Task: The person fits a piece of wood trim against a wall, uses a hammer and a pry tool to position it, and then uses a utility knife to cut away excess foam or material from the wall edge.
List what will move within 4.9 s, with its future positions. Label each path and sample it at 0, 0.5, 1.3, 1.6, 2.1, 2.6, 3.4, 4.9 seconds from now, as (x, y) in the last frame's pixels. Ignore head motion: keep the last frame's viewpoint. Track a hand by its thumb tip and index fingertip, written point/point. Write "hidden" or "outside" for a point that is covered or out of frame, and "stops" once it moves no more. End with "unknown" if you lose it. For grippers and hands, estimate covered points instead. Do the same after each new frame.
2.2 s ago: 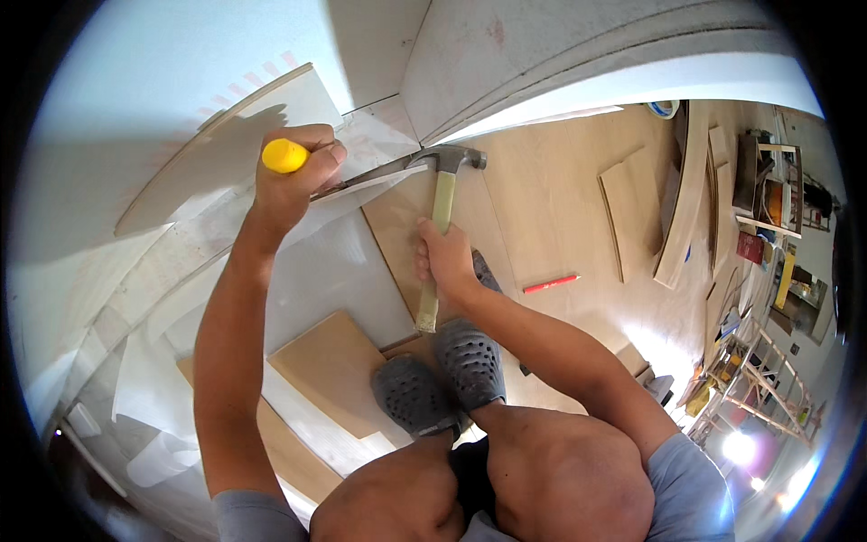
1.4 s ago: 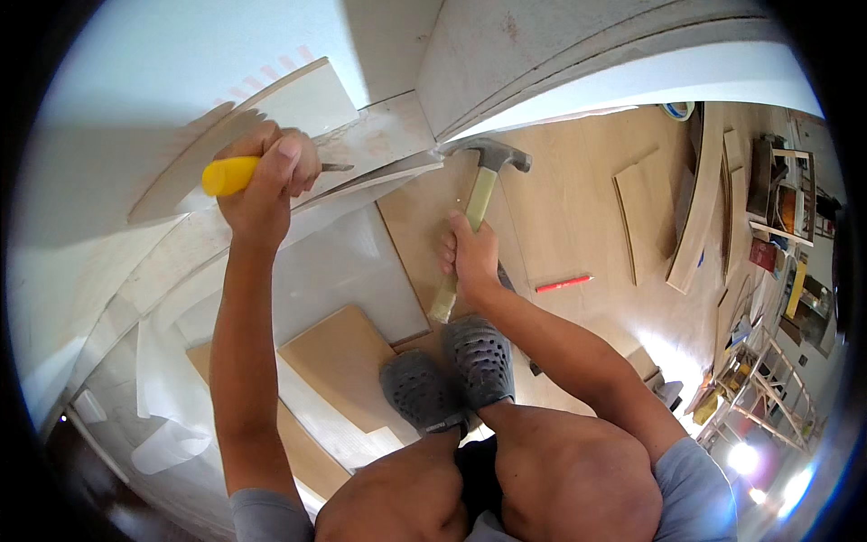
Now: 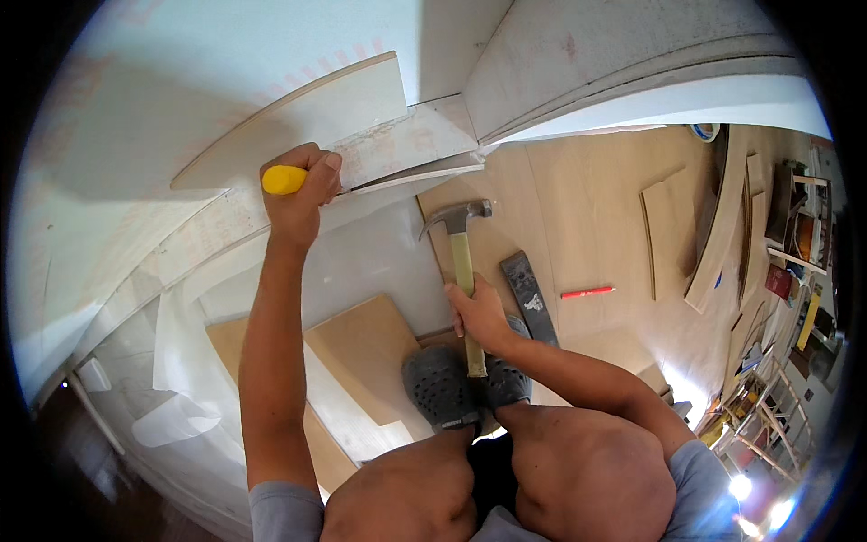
yellow-handled chisel: (293, 182) (288, 176) (305, 159) (313, 202) (322, 179) (324, 169) (292, 196) (296, 203)
left hand: (332, 159)/(319, 186) (324, 152)/(312, 179) (346, 155)/(324, 173) (346, 173)/(337, 201) (364, 173)/(337, 190) (367, 176)/(336, 185) (322, 167)/(312, 190) (318, 165)/(309, 198)
right hand: (449, 286)/(457, 295) (458, 284)/(465, 290) (463, 283)/(471, 286) (458, 284)/(466, 286) (459, 285)/(468, 287) (463, 286)/(471, 287) (444, 284)/(465, 282) (446, 275)/(476, 282)

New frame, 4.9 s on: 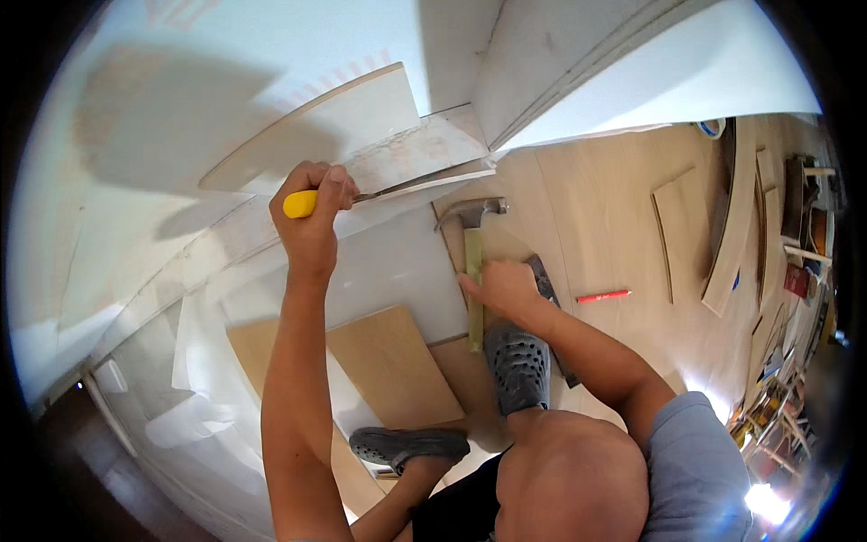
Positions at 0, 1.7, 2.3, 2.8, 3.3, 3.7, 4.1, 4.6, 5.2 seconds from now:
yellow-handled chisel: (317, 202) (322, 191) (324, 215) (312, 210) (321, 223) (424, 216) (417, 189) (416, 181) (411, 175)
claw hammer: (474, 259) (429, 282) stops
left hand: (337, 168)/(329, 198) (349, 170)/(345, 163) (301, 245)/(272, 244) (347, 202)/(349, 193) (326, 206)/(345, 193) (466, 207)/(454, 182) (448, 174)/(418, 153) (467, 162)/(439, 138) (451, 171)/(449, 153)
right hand: (463, 280)/(494, 288) (257, 179)/(279, 199) (267, 241)/(282, 244) (241, 199)/(267, 212) (245, 256)/(269, 254) (407, 237)/(411, 244) (399, 181)/(411, 205) (375, 151)/(391, 188) (398, 100)/(382, 152)

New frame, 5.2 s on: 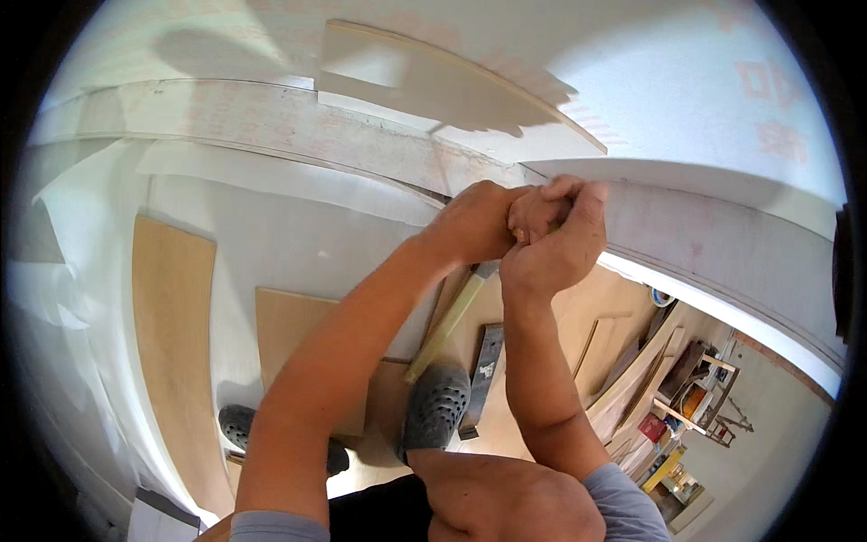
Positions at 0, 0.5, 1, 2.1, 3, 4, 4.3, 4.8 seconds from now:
yellow-handled chisel: (515, 217) (525, 215) (502, 215) (497, 174) (487, 182) (481, 170) (496, 205) (472, 198)
left hand: (527, 230)/(529, 213) (525, 215)/(533, 198) (513, 213)/(519, 192) (513, 166)/(503, 144) (504, 181)/(499, 152) (500, 198)/(498, 173) (502, 203)/(504, 183) (492, 205)/(485, 179)
right hand: (608, 187)/(548, 198) (625, 208)/(573, 228) (595, 210)/(549, 231) (559, 117)/(533, 157) (565, 137)/(527, 180) (582, 119)/(527, 141) (568, 160)/(542, 172) (518, 172)/(497, 207)

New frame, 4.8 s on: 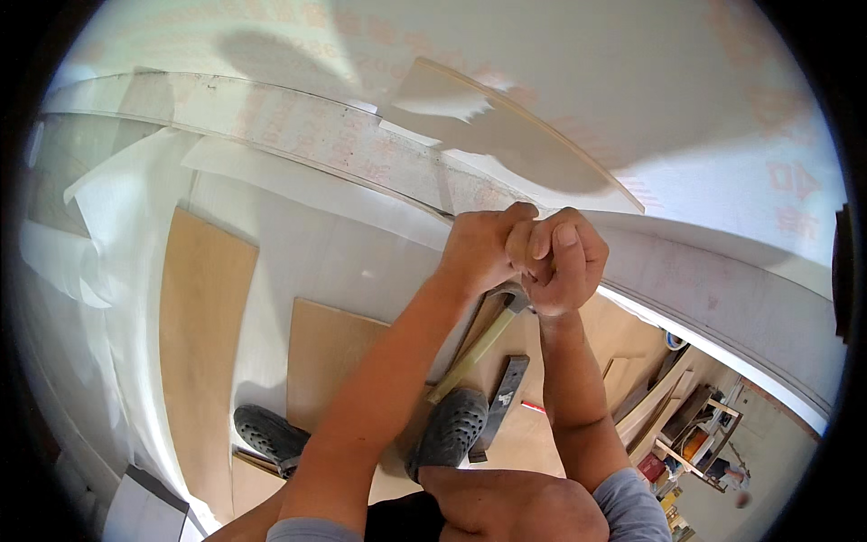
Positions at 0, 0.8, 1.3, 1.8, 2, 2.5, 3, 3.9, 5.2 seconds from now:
yellow-handled chisel: (518, 241) (529, 251) (526, 253) (524, 256) (520, 237) (527, 248) (495, 216) (465, 188) (457, 205)
left hand: (531, 247)/(527, 222) (539, 258)/(549, 235) (532, 260)/(541, 237) (533, 259)/(539, 232) (537, 236)/(539, 208) (526, 247)/(533, 221) (496, 217)/(502, 191) (485, 197)/(479, 187) (485, 182)/(472, 154)
right hand: (566, 228)/(543, 255) (630, 247)/(592, 264) (625, 240)/(590, 256) (618, 242)/(582, 257) (608, 209)/(578, 238) (626, 232)/(591, 250) (583, 197)/(552, 207) (529, 126)/(488, 143) (489, 162)/(476, 200)

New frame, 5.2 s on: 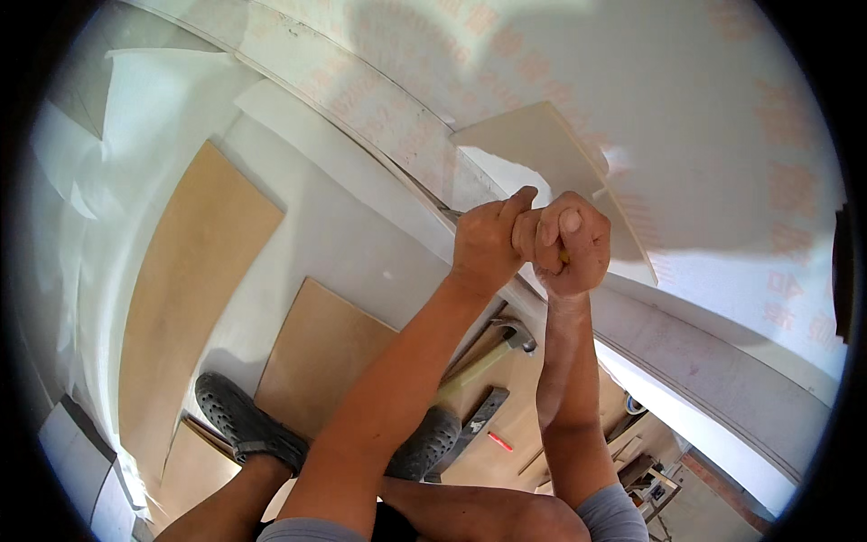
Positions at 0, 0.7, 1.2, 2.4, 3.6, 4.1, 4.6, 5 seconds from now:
yellow-handled chisel: (515, 236) (520, 218) (502, 207) (451, 152) (471, 155) (487, 162) (486, 169) (483, 169)
left hand: (533, 222)/(532, 194) (511, 223)/(535, 183) (488, 219)/(505, 179) (455, 172)/(452, 150) (496, 166)/(491, 156) (498, 179)/(499, 164) (513, 174)/(507, 144) (499, 178)/(490, 163)
right hand: (574, 211)/(548, 239) (627, 204)/(591, 207) (598, 192)/(564, 191) (512, 77)/(474, 96) (547, 82)/(512, 114) (568, 105)/(538, 115) (569, 113)/(531, 143) (563, 117)/(524, 141)

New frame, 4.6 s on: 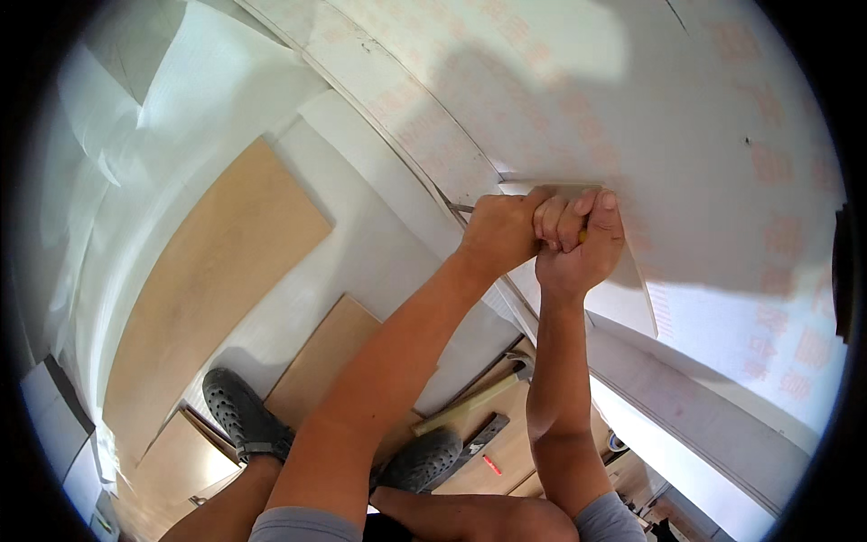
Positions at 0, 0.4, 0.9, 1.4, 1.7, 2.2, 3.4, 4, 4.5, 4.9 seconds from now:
yellow-handled chisel: (531, 224) (529, 224) (522, 213) (521, 204) (522, 209) (516, 204) (521, 236) (507, 237) (500, 235) (497, 236)
left hand: (547, 227)/(547, 201) (535, 230)/(530, 215) (523, 218)/(520, 208) (532, 204)/(531, 188) (532, 213)/(536, 182) (529, 211)/(526, 194) (164, 350)/(167, 319) (389, 150)/(391, 155) (402, 157)/(390, 158) (402, 162)/(390, 161)
right hand: (615, 194)/(579, 214) (608, 196)/(574, 211) (603, 193)/(568, 203) (596, 160)/(565, 184) (602, 176)/(569, 194) (596, 161)/(560, 178) (549, 207)/(527, 217) (527, 255)/(522, 247) (508, 262)/(515, 250) (505, 257)/(521, 251)

